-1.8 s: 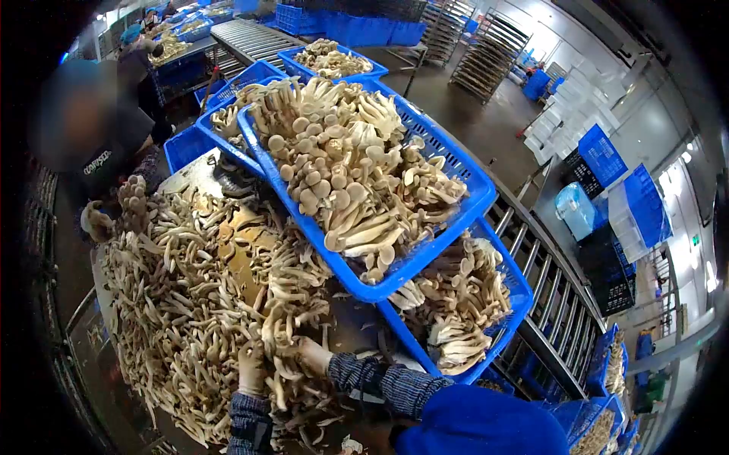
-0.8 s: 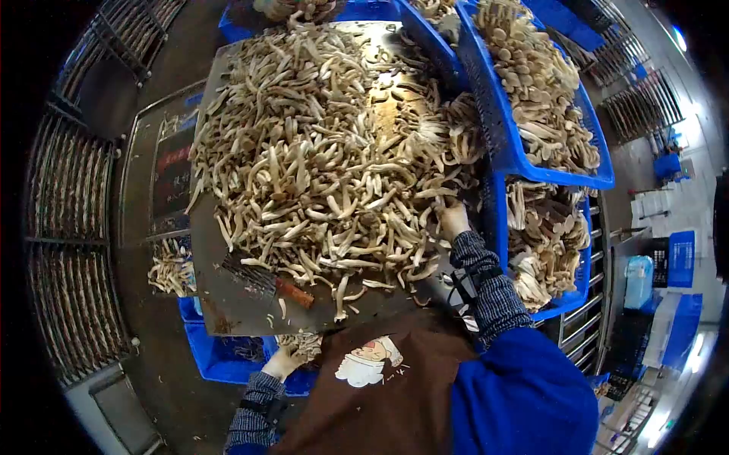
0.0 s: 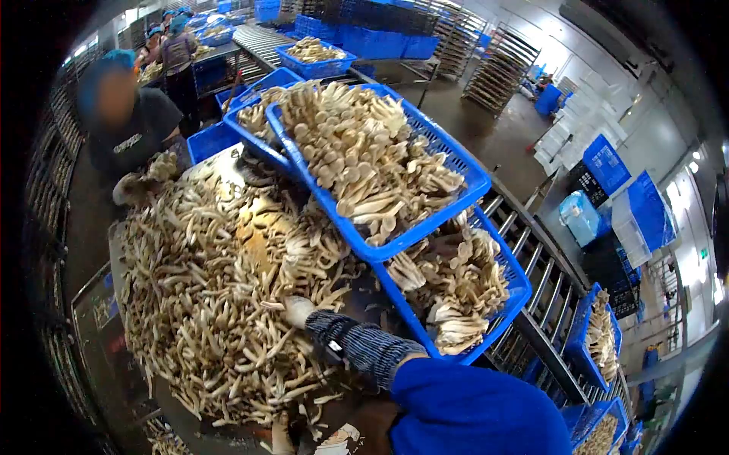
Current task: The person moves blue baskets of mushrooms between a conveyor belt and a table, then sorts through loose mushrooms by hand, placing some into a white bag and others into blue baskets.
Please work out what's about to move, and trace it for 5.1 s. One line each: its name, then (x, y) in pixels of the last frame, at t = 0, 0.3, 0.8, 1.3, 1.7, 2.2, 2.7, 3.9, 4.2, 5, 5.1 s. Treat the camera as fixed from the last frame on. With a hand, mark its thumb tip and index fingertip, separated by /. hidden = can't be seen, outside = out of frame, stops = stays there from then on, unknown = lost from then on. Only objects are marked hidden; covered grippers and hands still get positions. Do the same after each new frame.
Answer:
blue plastic basket with broken rim: (595, 336) (595, 336) (595, 336) (595, 336) (595, 336) (595, 336) (539, 229) (558, 209) (579, 266) (569, 271) (565, 269)
left hand: (291, 419)/(303, 412) (282, 364)/(299, 359) (235, 322)/(249, 311) (248, 318)/(231, 315) (222, 315)/(207, 310) (254, 305)/(259, 305) (255, 321)/(235, 313) (518, 264)/(516, 257) (558, 274)/(557, 269) (507, 284)/(511, 280) (514, 292)/(517, 290)
right hand: (285, 310)/(287, 299) (309, 338)/(303, 320) (261, 308)/(269, 294) (268, 311)/(275, 298) (275, 286)/(275, 278) (316, 304)/(306, 286) (545, 273)/(548, 268) (530, 267)/(532, 257) (557, 322)/(558, 314) (528, 301)/(547, 294) (526, 305)/(543, 298)

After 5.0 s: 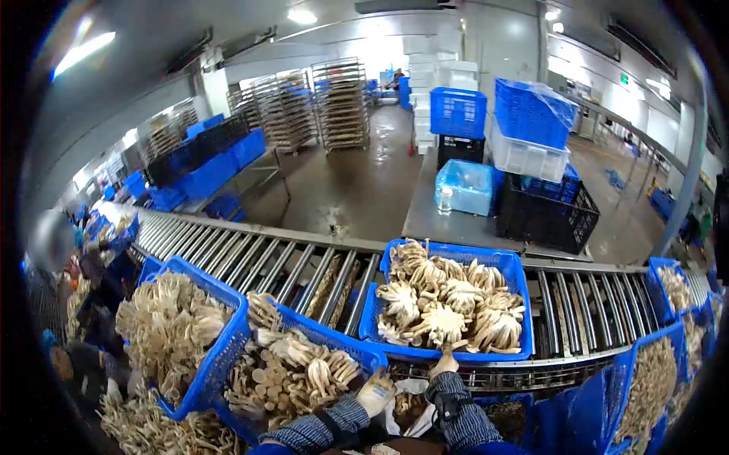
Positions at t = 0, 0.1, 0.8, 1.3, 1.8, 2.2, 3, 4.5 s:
blue plastic basket with broken rim: (448, 301) (442, 300) (464, 306) (501, 317) (502, 338) (516, 340) (427, 387) hidden
left hand: (372, 371)/(373, 364) (382, 376)/(388, 371) (333, 196)/(323, 175) (429, 288)/(421, 273) (455, 321)/(448, 325) (442, 333)/(437, 332) (388, 384)/(386, 369) unknown
right hand: (432, 355)/(453, 331) (435, 359)/(454, 336) (482, 345)/(491, 340) (509, 376)/(513, 367) (555, 397)/(544, 397) (556, 375)/(554, 376) (537, 389)/(536, 384) outside

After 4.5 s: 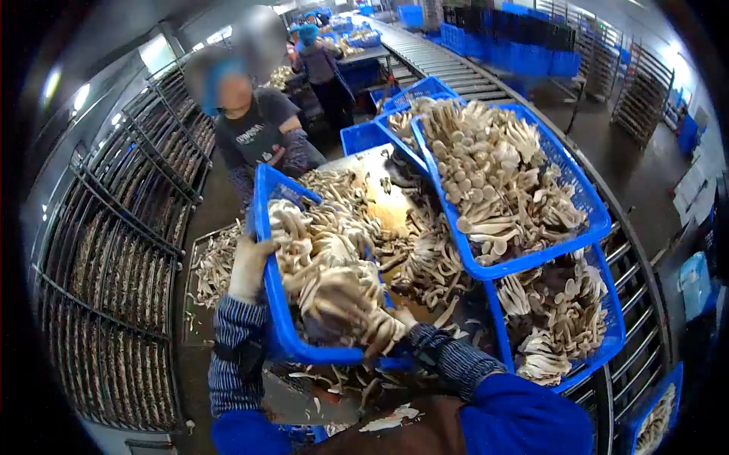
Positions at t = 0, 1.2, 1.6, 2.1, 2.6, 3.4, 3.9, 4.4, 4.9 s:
blue plastic basket with broken rim: (325, 273) (382, 237) (485, 191) hidden outside (575, 410) (577, 413) hidden hidden
left hand: (275, 238)/(278, 230) (290, 273)/(305, 268) (268, 250)/(284, 225) outside outside (555, 437)/(558, 413) (511, 436)/(504, 426) (454, 441)/(441, 431) (340, 391)/(315, 381)
right hand: (383, 306)/(380, 306) (461, 281)/(456, 274) (568, 381)/(563, 355) unknown

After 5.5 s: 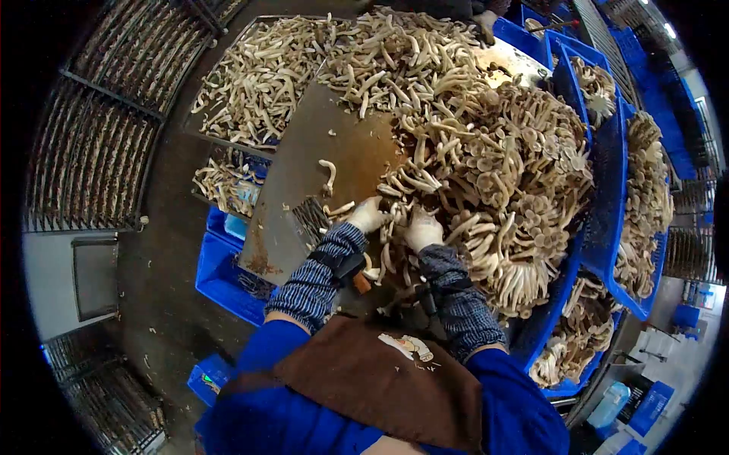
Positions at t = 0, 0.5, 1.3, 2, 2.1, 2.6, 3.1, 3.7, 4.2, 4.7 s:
handful of loose mushrooms: (395, 216) (405, 172) (395, 185) (422, 148) (419, 144) (376, 136) (372, 164) (282, 289) (277, 300) hidden
left hand: (392, 212)/(384, 200) (409, 192)/(408, 186) (401, 190)/(398, 194) (400, 145)/(408, 136) (398, 127)/(402, 121) (381, 134)/(379, 136) (377, 157)/(376, 157) (283, 293)/(281, 287) (273, 289)/(275, 289) (406, 202)/(403, 206)
right hand: (403, 225)/(419, 207) (415, 192)/(424, 170) (435, 144)/(448, 133) (461, 167)/(453, 157) (472, 169)/(464, 156) (465, 154)/(466, 143) (460, 128)/(468, 126) (376, 213)/(374, 209) (357, 235)/(355, 218) (432, 153)/(456, 143)

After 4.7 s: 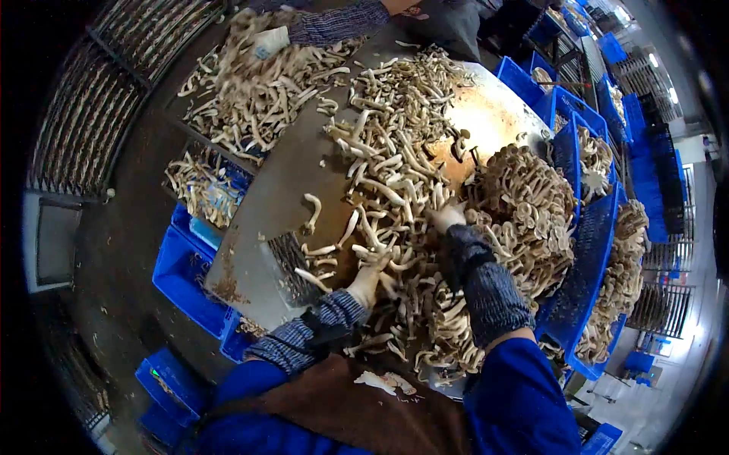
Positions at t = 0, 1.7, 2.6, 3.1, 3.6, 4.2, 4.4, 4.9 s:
bunch of loose mushroom stems: (399, 222) (414, 239) (397, 216) (417, 243) (422, 240) (396, 229) (406, 231) (410, 232)
left hand: (392, 260)/(385, 258) (403, 250)/(401, 230) (381, 211)/(389, 208) (419, 268)/(415, 250) (414, 249)/(414, 241) (375, 229)/(368, 223) (395, 241)/(388, 229) (399, 247)/(390, 230)
right hand: (425, 208)/(449, 200) (420, 273)/(422, 244) (456, 210)/(472, 200) (426, 267)/(425, 248) (430, 252)/(432, 243) (455, 253)/(459, 239) (420, 242)/(428, 232) (421, 239)/(421, 232)

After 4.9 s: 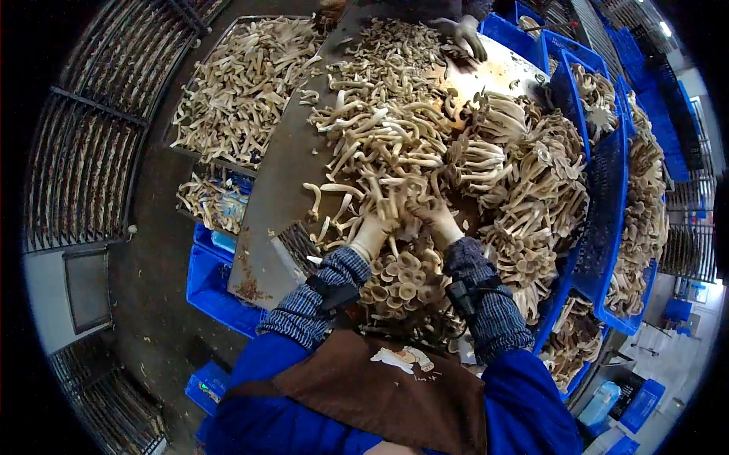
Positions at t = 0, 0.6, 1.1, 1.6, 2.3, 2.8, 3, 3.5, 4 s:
bunch of loose mushroom stems: (404, 199) (378, 200) (398, 196) (406, 196) (399, 186) (399, 186) (399, 186) (455, 196) (433, 187)
left hand: (399, 217)/(389, 201) (365, 198)/(352, 182) (395, 220)/(385, 208) (401, 193)/(397, 191) (243, 279)/(236, 274) (256, 247)/(234, 237) (382, 192)/(373, 172) (439, 208)/(443, 193) (411, 202)/(405, 187)
right hand: (421, 205)/(420, 197) (450, 187)/(443, 183) (420, 211)/(429, 193) (412, 220)/(415, 212) (484, 162)/(486, 128) (467, 200)/(487, 178) (502, 202)/(522, 201) (471, 221)/(480, 203) (440, 198)/(443, 180)

